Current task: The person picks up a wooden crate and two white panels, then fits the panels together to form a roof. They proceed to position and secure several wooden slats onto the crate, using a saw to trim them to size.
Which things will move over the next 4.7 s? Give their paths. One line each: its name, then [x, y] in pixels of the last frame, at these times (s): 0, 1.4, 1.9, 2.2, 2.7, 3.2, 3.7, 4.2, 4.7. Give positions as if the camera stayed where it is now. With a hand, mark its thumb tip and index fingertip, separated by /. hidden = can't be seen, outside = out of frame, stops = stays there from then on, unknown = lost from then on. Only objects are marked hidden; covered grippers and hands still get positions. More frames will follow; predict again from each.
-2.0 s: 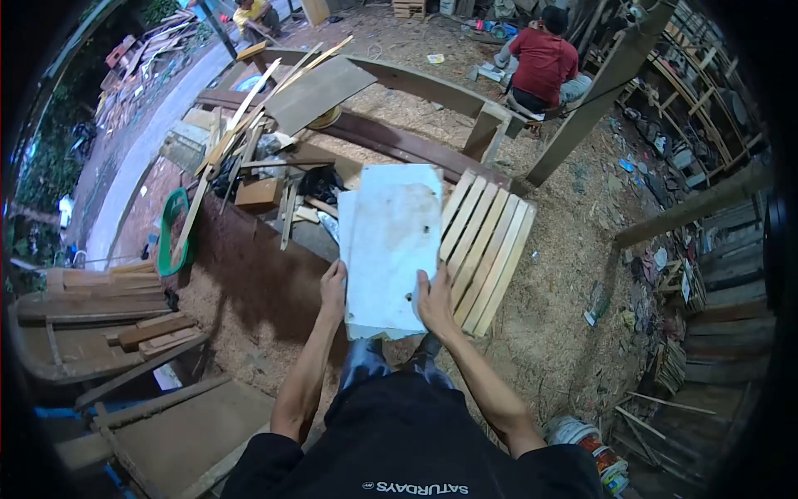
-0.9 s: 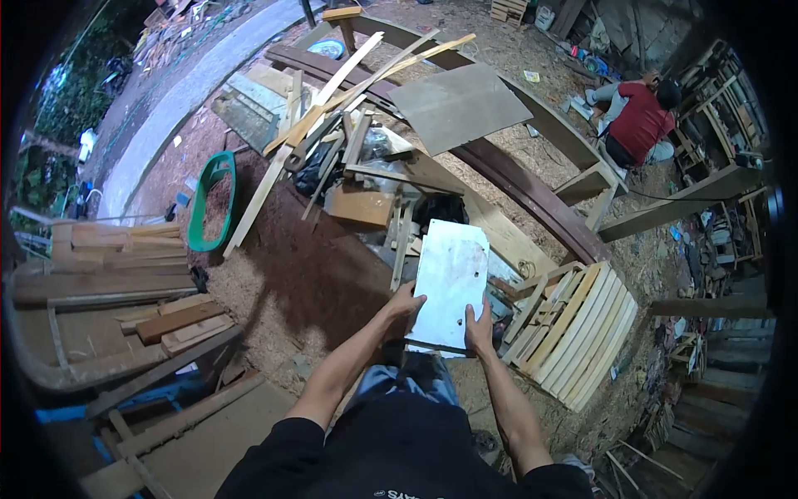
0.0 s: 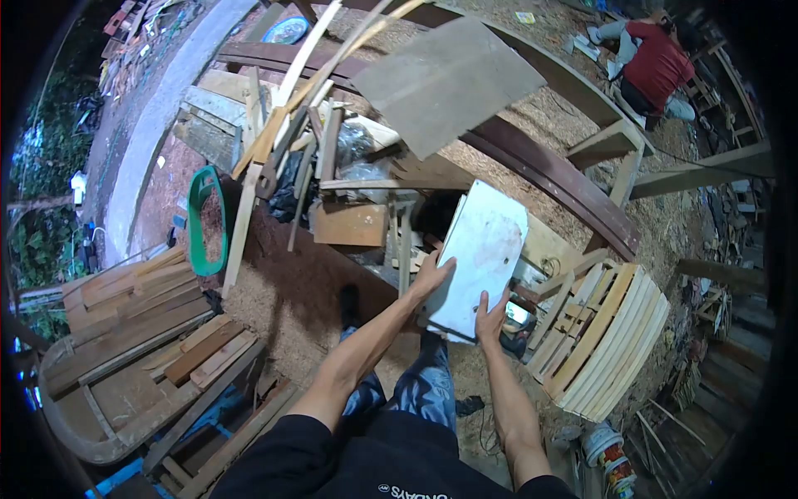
white panels: [476, 259] [233, 158] [234, 147] stops
long pale wooden slat: [393, 185] [393, 185] [393, 185] [393, 185] [393, 185] [393, 185] [393, 185] [393, 185] [406, 202]
left hand: [452, 261]/[443, 250] [204, 159]/[210, 161] [213, 158]/[213, 156] [221, 175]/[220, 168] [283, 326]/[288, 321] [326, 302]/[328, 295] [389, 274]/[387, 264] [377, 211]/[374, 184] [347, 210]/[353, 201]
right hand: [485, 293]/[508, 284] [225, 160]/[236, 151] [225, 168]/[227, 159] [286, 271]/[297, 264] [333, 436]/[344, 439] [383, 415]/[405, 417] [488, 345]/[510, 336] [510, 294]/[530, 277] [429, 245]/[443, 214]

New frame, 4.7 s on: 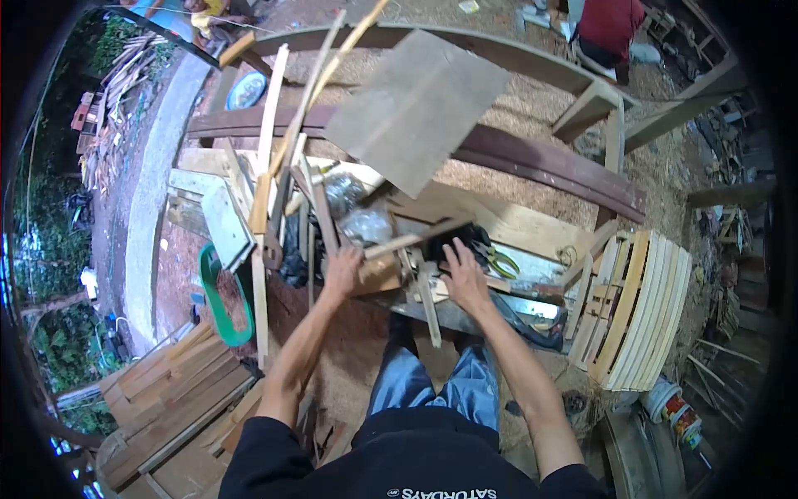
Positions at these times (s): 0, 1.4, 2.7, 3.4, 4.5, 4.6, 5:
dark brown wooden batten: [325, 218] [470, 224] [459, 183] [427, 200] [481, 296] [482, 310] [431, 312]
long pale wooden slat: [411, 238] [555, 300] [572, 272] [550, 271] [537, 375] [536, 381] [496, 368]
left hand: [357, 265]/[360, 254] [477, 241]/[461, 233] [437, 210]/[436, 197] [396, 222]/[393, 210] [474, 348]/[448, 331] [477, 361]/[449, 343] [429, 351]/[414, 331]
right hand: [445, 277]/[449, 245] [555, 280]/[550, 287] [554, 259]/[566, 235] [543, 294]/[554, 285] [532, 376]/[535, 374] [526, 382]/[530, 379] [484, 368]/[497, 357]

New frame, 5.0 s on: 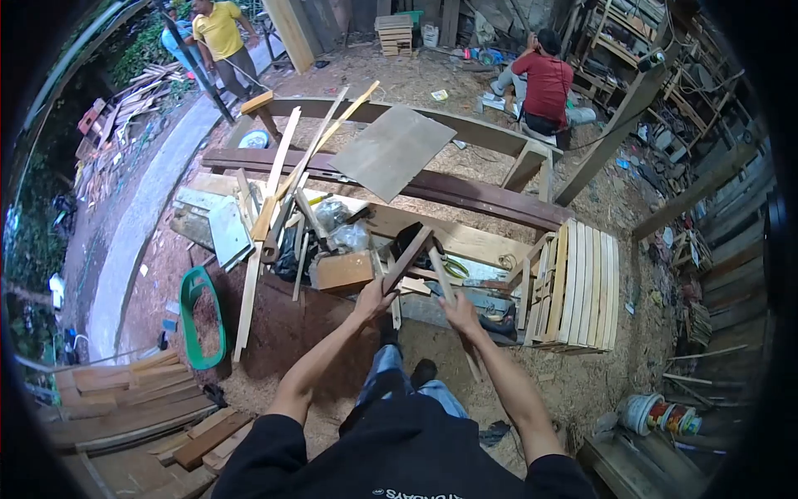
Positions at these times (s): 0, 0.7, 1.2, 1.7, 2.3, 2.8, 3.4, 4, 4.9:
grey-brown plywood sheet: [393, 152] [393, 152] [391, 152] [387, 156] [430, 238] [511, 316] [583, 282] [593, 271] [590, 266]
dark brown wooden batten: [399, 268] [360, 258] stops
long pale wooden slat: [453, 306] [418, 274] stops
left hand: [398, 291]/[387, 279] [357, 266]/[352, 256] [381, 184]/[381, 187] [353, 199]/[355, 198] [355, 259]/[361, 256] [432, 298]/[437, 300] [537, 261]/[536, 261] [558, 263]/[554, 260] [411, 385]/[413, 384]
right hand: [442, 295]/[451, 296] [420, 278]/[423, 272] [417, 209]/[420, 209] [465, 199]/[466, 203] [498, 275]/[507, 259] [558, 365]/[559, 357] [621, 320]/[623, 312] [628, 300]/[630, 289] [535, 327]/[536, 317]

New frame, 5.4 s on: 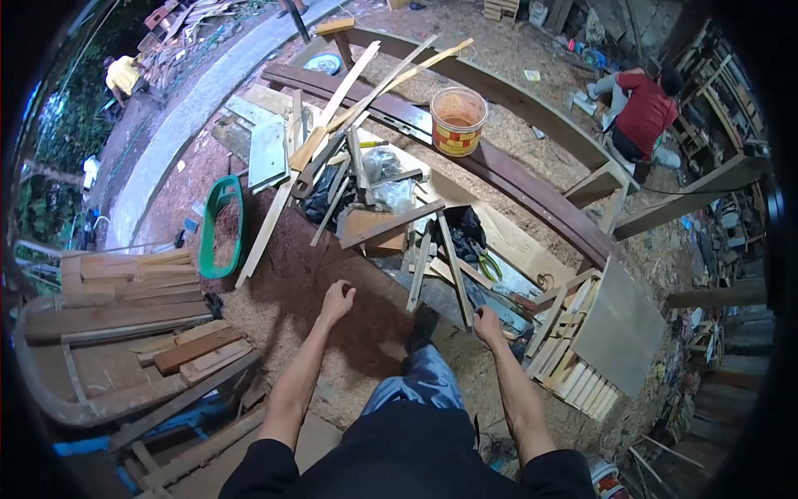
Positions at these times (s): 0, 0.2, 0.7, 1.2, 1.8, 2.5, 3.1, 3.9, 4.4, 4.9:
dark brown wooden batten: [393, 223] [393, 223] [395, 215] [408, 151] [421, 133] [384, 158] [391, 196] [375, 208] stops
long pale wooden slat: [455, 268] [455, 268] [454, 252] [441, 202] [435, 159] [478, 202] [439, 247] [413, 266] [394, 254] [395, 231]
short pale wooden slat: [419, 268] [419, 268] [419, 268] [419, 268] [419, 268] [419, 268] [419, 268] [419, 268] [427, 254] [445, 248]
left hand: [354, 289]/[349, 284] [364, 261]/[358, 249] [383, 223]/[378, 210] [391, 157]/[378, 161] [412, 125]/[412, 151] [371, 146]/[367, 177] [375, 205]/[372, 191] [417, 255]/[418, 255] [398, 251]/[400, 245] [400, 228]/[403, 219]
right hand: [476, 314]/[479, 311] [469, 296]/[471, 292] [458, 282]/[469, 276] [439, 205]/[433, 224] [418, 167]/[427, 185] [473, 227]/[486, 229] [436, 256]/[433, 262] [418, 281]/[425, 278] [421, 281]/[427, 278] [432, 272]/[436, 271]

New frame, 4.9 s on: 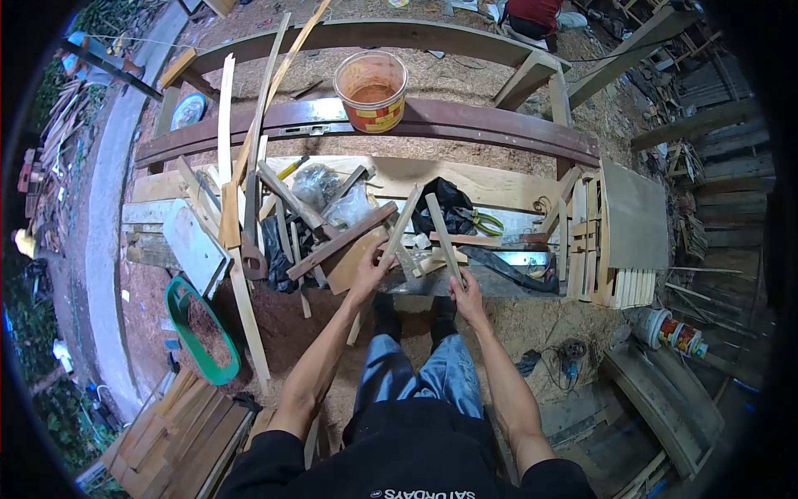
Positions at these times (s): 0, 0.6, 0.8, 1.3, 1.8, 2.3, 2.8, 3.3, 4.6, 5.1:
long pale wooden slat: [387, 258] [381, 260] [377, 260] [395, 256] [424, 261] [426, 264] [343, 283] [269, 286] [446, 261] [454, 251]
short pale wooden slat: [445, 241] [418, 252] [432, 246] [453, 244] [480, 237] [481, 215] [467, 257] [286, 225] [289, 205] hidden
short reddish wooden slat: [466, 240] [466, 240] [466, 240] [466, 240] [466, 240] [466, 240] [459, 264] [284, 231] hidden hidden
left hand: [394, 256]/[388, 241] [385, 262]/[383, 250] [389, 263]/[385, 248] [402, 262]/[401, 242] [423, 271]/[421, 254] [433, 260]/[420, 250] [351, 270]/[340, 269] [259, 268]/[269, 268] [456, 287]/[446, 269] [438, 326]/[436, 322]
right hand: [451, 277]/[451, 271] [429, 287]/[433, 267] [438, 285]/[443, 264] [465, 278]/[469, 261] [494, 268]/[496, 255] [493, 243]/[498, 228] [473, 291]/[475, 286] [300, 254]/[307, 239] [481, 316]/[481, 304] [509, 302]/[509, 295]

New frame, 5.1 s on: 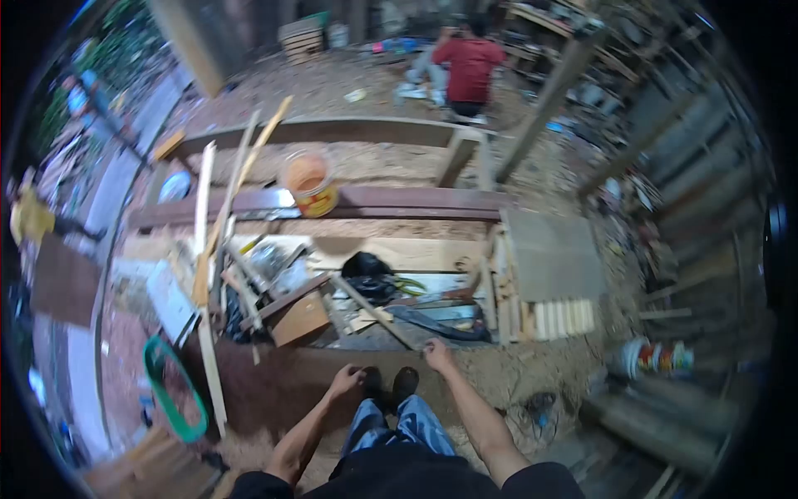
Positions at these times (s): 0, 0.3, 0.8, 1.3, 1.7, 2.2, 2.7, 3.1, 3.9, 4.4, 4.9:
grey-brown plywood sheet: [554, 256] [554, 256] [554, 256] [537, 239] [442, 223] [396, 227] [384, 226] [384, 226] [384, 226] hidden hidden
slatted wooden crate: [542, 297] [542, 297] [542, 297] [542, 297] [542, 297] [542, 297] [542, 297] [533, 284] [498, 216] [404, 212] [405, 209]
left hand: [362, 371]/[363, 369] [382, 379]/[384, 380] [507, 281]/[502, 283] [491, 268]/[488, 266] [382, 249]/[382, 251] [343, 246]/[340, 247] [438, 248]/[432, 249] [535, 206]/[519, 200] [439, 205]/[435, 205] [341, 225]/[340, 228] [341, 242]/[332, 240]
right hand: [428, 349]/[429, 343] [477, 383]/[474, 379] [602, 288]/[605, 285] [596, 271]/[594, 268] [510, 240]/[511, 238] [447, 247]/[455, 239] [562, 268]/[563, 264] [580, 317]/[564, 324] [572, 205]/[564, 208] [461, 180]/[464, 185] [473, 201]/[485, 191]

